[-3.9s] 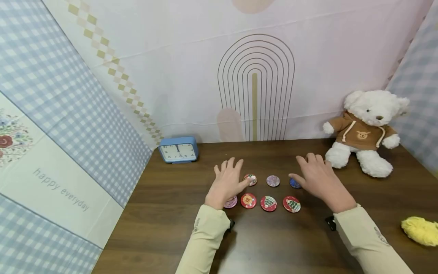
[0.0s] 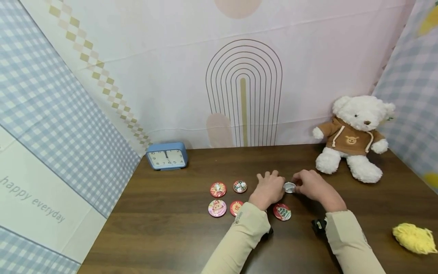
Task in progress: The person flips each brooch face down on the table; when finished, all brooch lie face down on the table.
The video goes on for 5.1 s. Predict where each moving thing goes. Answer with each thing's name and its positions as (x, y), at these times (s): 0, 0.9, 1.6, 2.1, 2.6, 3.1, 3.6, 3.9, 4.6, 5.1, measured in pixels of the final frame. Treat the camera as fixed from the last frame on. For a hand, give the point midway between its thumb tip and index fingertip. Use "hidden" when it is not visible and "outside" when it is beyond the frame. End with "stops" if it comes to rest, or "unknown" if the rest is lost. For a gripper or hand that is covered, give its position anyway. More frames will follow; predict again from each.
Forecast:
left hand: (285, 188) (285, 186) (287, 188) (285, 189) (281, 186) (274, 186) (269, 187) (262, 188) (262, 188) (257, 189)
right hand: (294, 188) (294, 186) (295, 187) (294, 188) (290, 184) (280, 183) (272, 184) (267, 185) (266, 189) (267, 190)

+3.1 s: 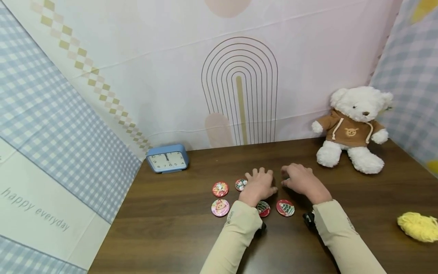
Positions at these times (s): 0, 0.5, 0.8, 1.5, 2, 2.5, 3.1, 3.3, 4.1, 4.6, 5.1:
pale purple round brooch: hidden (268, 185) (268, 185) (265, 184) (264, 183) (263, 183) (264, 181) (264, 178) stops
left hand: (276, 182) (271, 184) (264, 185) (264, 185) (259, 186) (260, 185) (259, 184) (259, 181) (263, 172) stops
right hand: (282, 179) (274, 181) (269, 182) (269, 186) (269, 187) (270, 185) (270, 183) (270, 178) (269, 172) (267, 176) (267, 177)

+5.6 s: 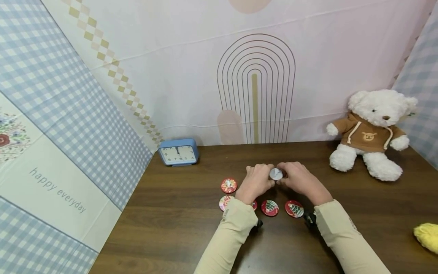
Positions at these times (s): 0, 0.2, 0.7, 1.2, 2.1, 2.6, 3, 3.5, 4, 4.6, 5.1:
pale purple round brooch: (276, 174) (276, 176) (277, 182) (279, 183) (278, 184) hidden hidden hidden hidden hidden hidden
left hand: (275, 177) (275, 180) (276, 186) (276, 187) (278, 183) (268, 181) (257, 181) (250, 183) (250, 186) (248, 180) (248, 176)
right hand: (279, 177) (279, 178) (281, 185) (280, 186) (280, 184) (271, 182) (261, 180) (256, 184) (254, 184) (255, 181) (255, 177)

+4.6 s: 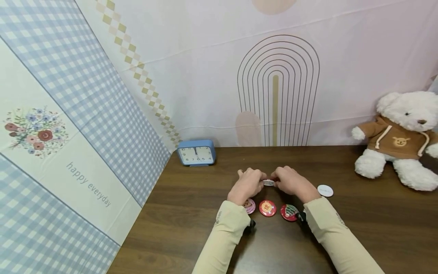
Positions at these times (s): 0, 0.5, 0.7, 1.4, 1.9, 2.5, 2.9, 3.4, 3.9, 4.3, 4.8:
left hand: (266, 183) (267, 178) (267, 178) (266, 176) (273, 182) (277, 186) (276, 188) (276, 190) (275, 188) (266, 185) (255, 185)
right hand: (274, 184) (274, 180) (273, 179) (273, 183) (275, 182) (279, 185) (280, 188) (281, 189) (279, 187) (271, 184) (259, 186)

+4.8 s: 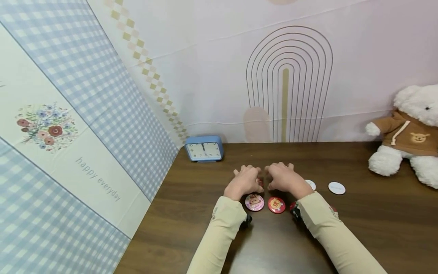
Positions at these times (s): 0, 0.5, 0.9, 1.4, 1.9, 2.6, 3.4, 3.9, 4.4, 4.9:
orange-red patterned brooch: (259, 183) (259, 183) (253, 185) (252, 185) (252, 184) (252, 182) (260, 176) (265, 175) (269, 174) (268, 174)
left hand: (264, 181) (255, 181) (251, 183) (251, 185) (250, 184) (251, 184) (254, 173) (259, 171) (266, 174) (268, 175)
right hand: (268, 182) (261, 182) (261, 184) (259, 184) (258, 182) (261, 182) (265, 173) (268, 175) stops

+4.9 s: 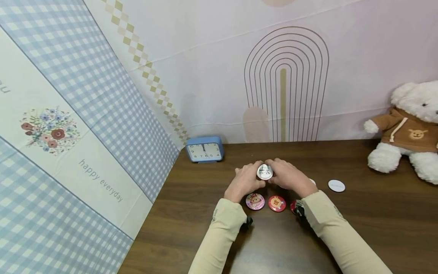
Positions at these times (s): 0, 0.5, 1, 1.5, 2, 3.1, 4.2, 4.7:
left hand: (265, 173) (264, 178) (264, 181) (264, 183) (260, 183) (257, 193) (253, 201) (253, 203)
right hand: (268, 172) (267, 178) (267, 182) (268, 184) (267, 181) (257, 196) (262, 202) (263, 203)

